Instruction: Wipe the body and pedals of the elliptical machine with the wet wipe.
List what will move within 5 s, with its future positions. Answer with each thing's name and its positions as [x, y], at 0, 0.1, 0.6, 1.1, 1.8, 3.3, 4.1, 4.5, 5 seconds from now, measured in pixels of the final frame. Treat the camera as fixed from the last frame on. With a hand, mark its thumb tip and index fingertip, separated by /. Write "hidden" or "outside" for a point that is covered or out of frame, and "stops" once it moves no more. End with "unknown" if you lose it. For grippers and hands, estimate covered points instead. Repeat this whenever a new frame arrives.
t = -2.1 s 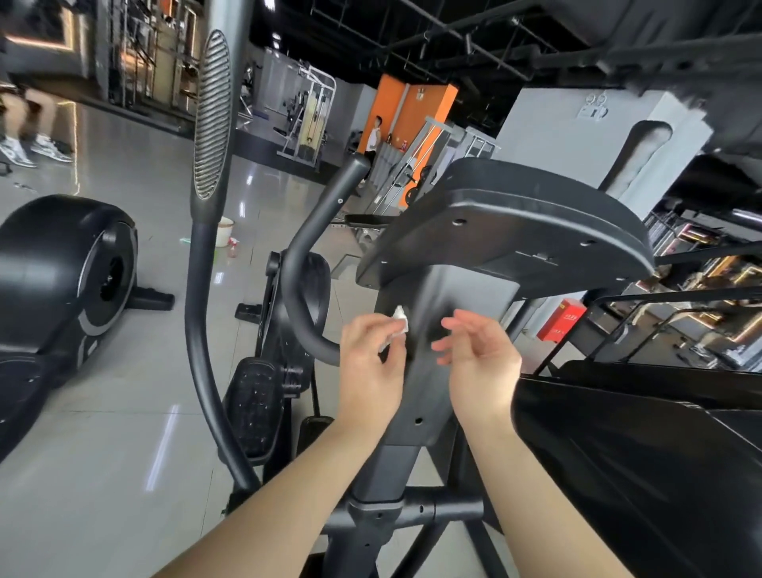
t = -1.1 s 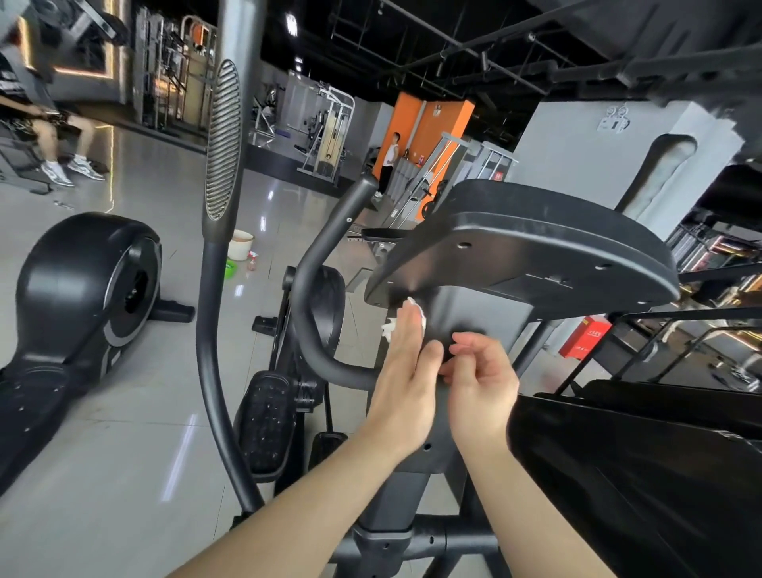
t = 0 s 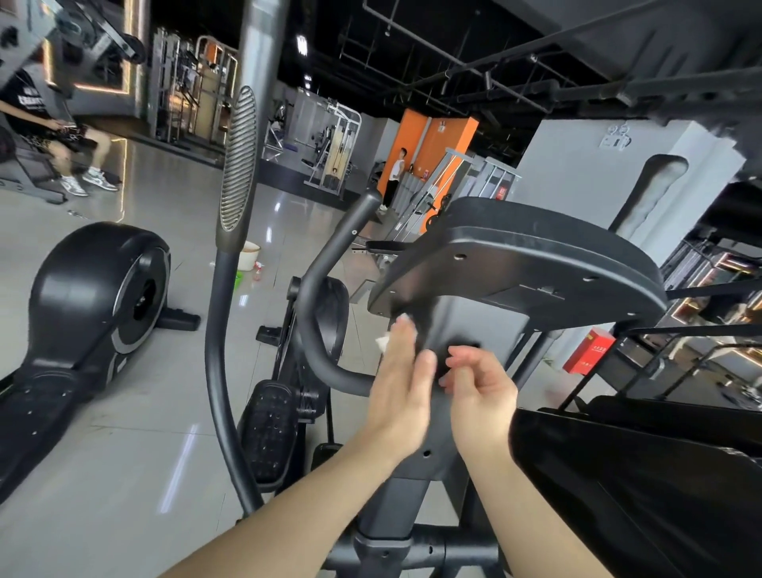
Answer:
white wet wipe: [385, 341] [406, 327] [369, 382] [395, 379] hidden [393, 471] [439, 475] [448, 464] [459, 423]
left hand: [426, 349]/[407, 317] [439, 360]/[418, 315] [415, 379]/[394, 351] [426, 415]/[403, 367] [394, 466]/[370, 432] [366, 482]/[384, 463] [427, 482]/[444, 466] [443, 477]/[454, 457] [446, 462]/[460, 443]
right hand: [463, 372]/[449, 353] [464, 371]/[448, 355] [461, 381]/[445, 365] [459, 385]/[446, 370] [452, 409]/[436, 396] [382, 471]/[381, 477] [434, 485]/[443, 482] [447, 466]/[456, 458] [459, 432]/[448, 420]

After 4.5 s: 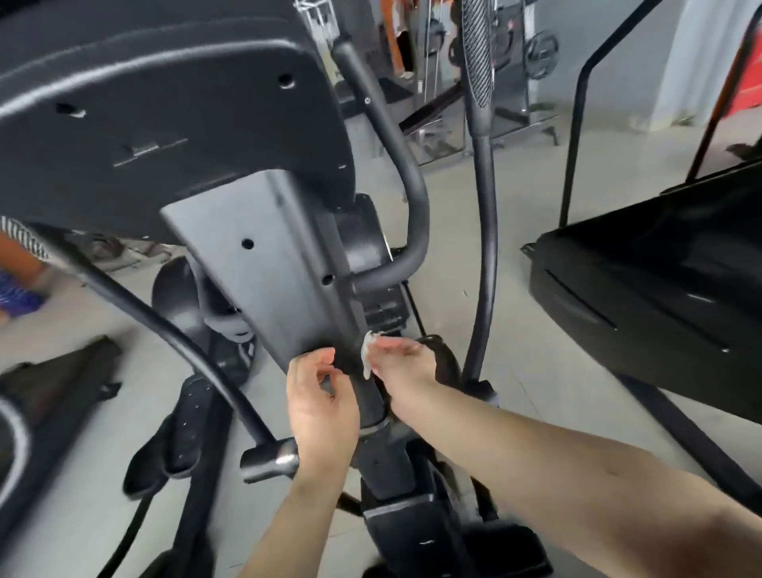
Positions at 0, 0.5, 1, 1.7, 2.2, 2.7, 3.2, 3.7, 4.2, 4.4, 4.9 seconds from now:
white wet wipe: [368, 353] [367, 308] [364, 307] [377, 301] [350, 228] [326, 191] [334, 207] [356, 289] [374, 311] [374, 276] [382, 263]
left hand: [330, 375]/[336, 352] [320, 362]/[325, 339] [320, 358]/[322, 336] [314, 346]/[312, 320] [290, 324]/[293, 295] [285, 309]/[276, 275] [294, 308]/[289, 271] [319, 329]/[314, 296] [326, 358]/[321, 324] [330, 371]/[326, 339] [337, 383]/[331, 354]
right hand: [370, 354]/[374, 344] [361, 319]/[360, 309] [367, 359]/[363, 296] [364, 355]/[374, 289] [335, 275]/[340, 237] [325, 237]/[320, 192] [329, 236]/[322, 211] [369, 296]/[356, 295] [383, 310]/[378, 317] [386, 270]/[380, 272] [382, 253]/[380, 264]

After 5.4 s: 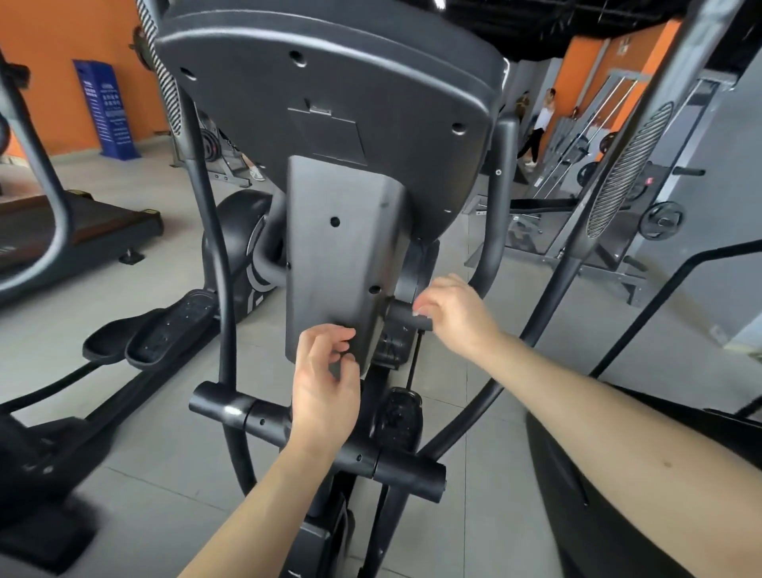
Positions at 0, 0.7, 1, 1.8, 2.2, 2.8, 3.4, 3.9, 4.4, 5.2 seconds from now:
white wet wipe: [417, 313] [422, 307] [412, 308] [411, 316] [412, 318] [442, 343] [448, 430] [435, 467] [335, 483] [218, 411]
left hand: [341, 362]/[356, 336] [384, 363]/[405, 340] [385, 361]/[407, 337] [384, 363]/[405, 338] [387, 368]/[408, 343] [384, 380]/[402, 361] [440, 422]/[441, 411] [418, 459]/[418, 465] [335, 470]/[325, 462] [207, 412]/[208, 390]
right hand: [426, 308]/[419, 315] [426, 305]/[423, 307] [421, 305]/[418, 309] [417, 316]/[416, 320] [422, 316]/[423, 322] [445, 339]/[449, 346] [446, 409]/[444, 414] [436, 449]/[428, 432] [344, 463]/[346, 461] [249, 405]/[240, 397]

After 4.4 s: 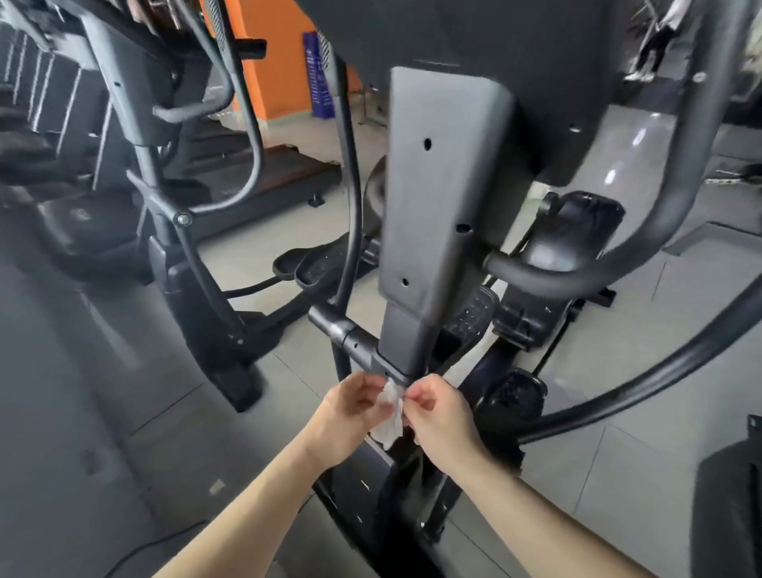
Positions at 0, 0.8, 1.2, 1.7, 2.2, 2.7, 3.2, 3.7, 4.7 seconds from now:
white wet wipe: [389, 412] [317, 321] [325, 302] [330, 287] [331, 295] [344, 257] [352, 242] [344, 200] [336, 98]
left hand: [391, 401]/[386, 391] [307, 318]/[314, 302] [313, 297]/[321, 286] [312, 286]/[317, 283] [321, 285]/[329, 285] [312, 268]/[317, 268] [327, 248]/[332, 249] [332, 219]/[338, 218] [329, 128]/[329, 116]
right hand: [404, 400]/[405, 398] [340, 323]/[334, 314] [338, 303]/[335, 298] [335, 293]/[326, 289] [337, 297]/[330, 298] [348, 261]/[344, 264] [350, 246]/[349, 249] [345, 203]/[336, 204] [333, 99]/[333, 112]

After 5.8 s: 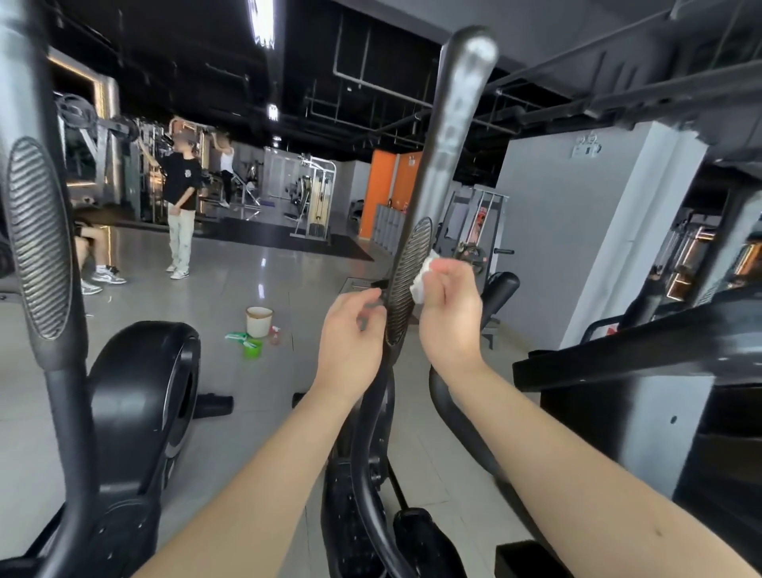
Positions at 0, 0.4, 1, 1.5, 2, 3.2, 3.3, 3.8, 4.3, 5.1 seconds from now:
white wet wipe: [423, 279] [441, 211] [398, 217] [407, 190] [454, 87] [433, 343] [430, 387] [461, 571] outside outside
left hand: [376, 307]/[380, 287] [398, 254]/[398, 239] [369, 254]/[380, 234] [384, 224]/[395, 205] [424, 161]/[429, 126] [401, 325]/[409, 301] [419, 377]/[425, 360] [470, 565]/[463, 558] outside outside
right hand: [436, 277]/[431, 272] [450, 215]/[438, 225] [418, 222]/[421, 239] [423, 197]/[422, 209] [472, 93]/[469, 109] [445, 345]/[433, 338] [431, 393]/[433, 383] [466, 567]/[461, 569] outside outside

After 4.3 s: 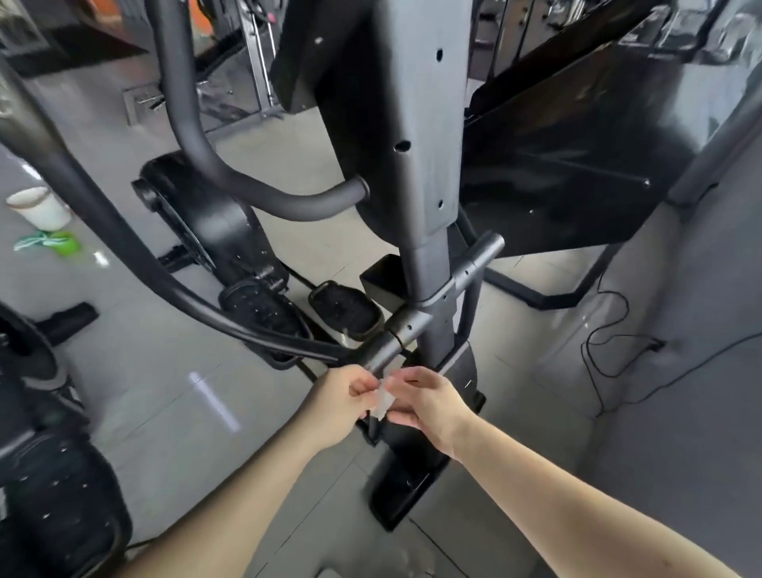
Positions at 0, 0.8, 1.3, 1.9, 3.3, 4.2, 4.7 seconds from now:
white wet wipe: [382, 399] [393, 317] [373, 357] [392, 362] [380, 382] [379, 388] [382, 391]
left hand: [381, 394]/[380, 391] [337, 387]/[344, 361] [350, 382]/[344, 362] [351, 377]/[354, 358] [339, 401]/[335, 390] [362, 393]/[364, 384] [361, 397]/[367, 385]
right hand: [388, 381]/[388, 384] [416, 340]/[391, 326] [378, 371]/[374, 371] [392, 365]/[394, 366] [381, 384]/[383, 384] [382, 391]/[380, 385] [386, 391]/[380, 395]

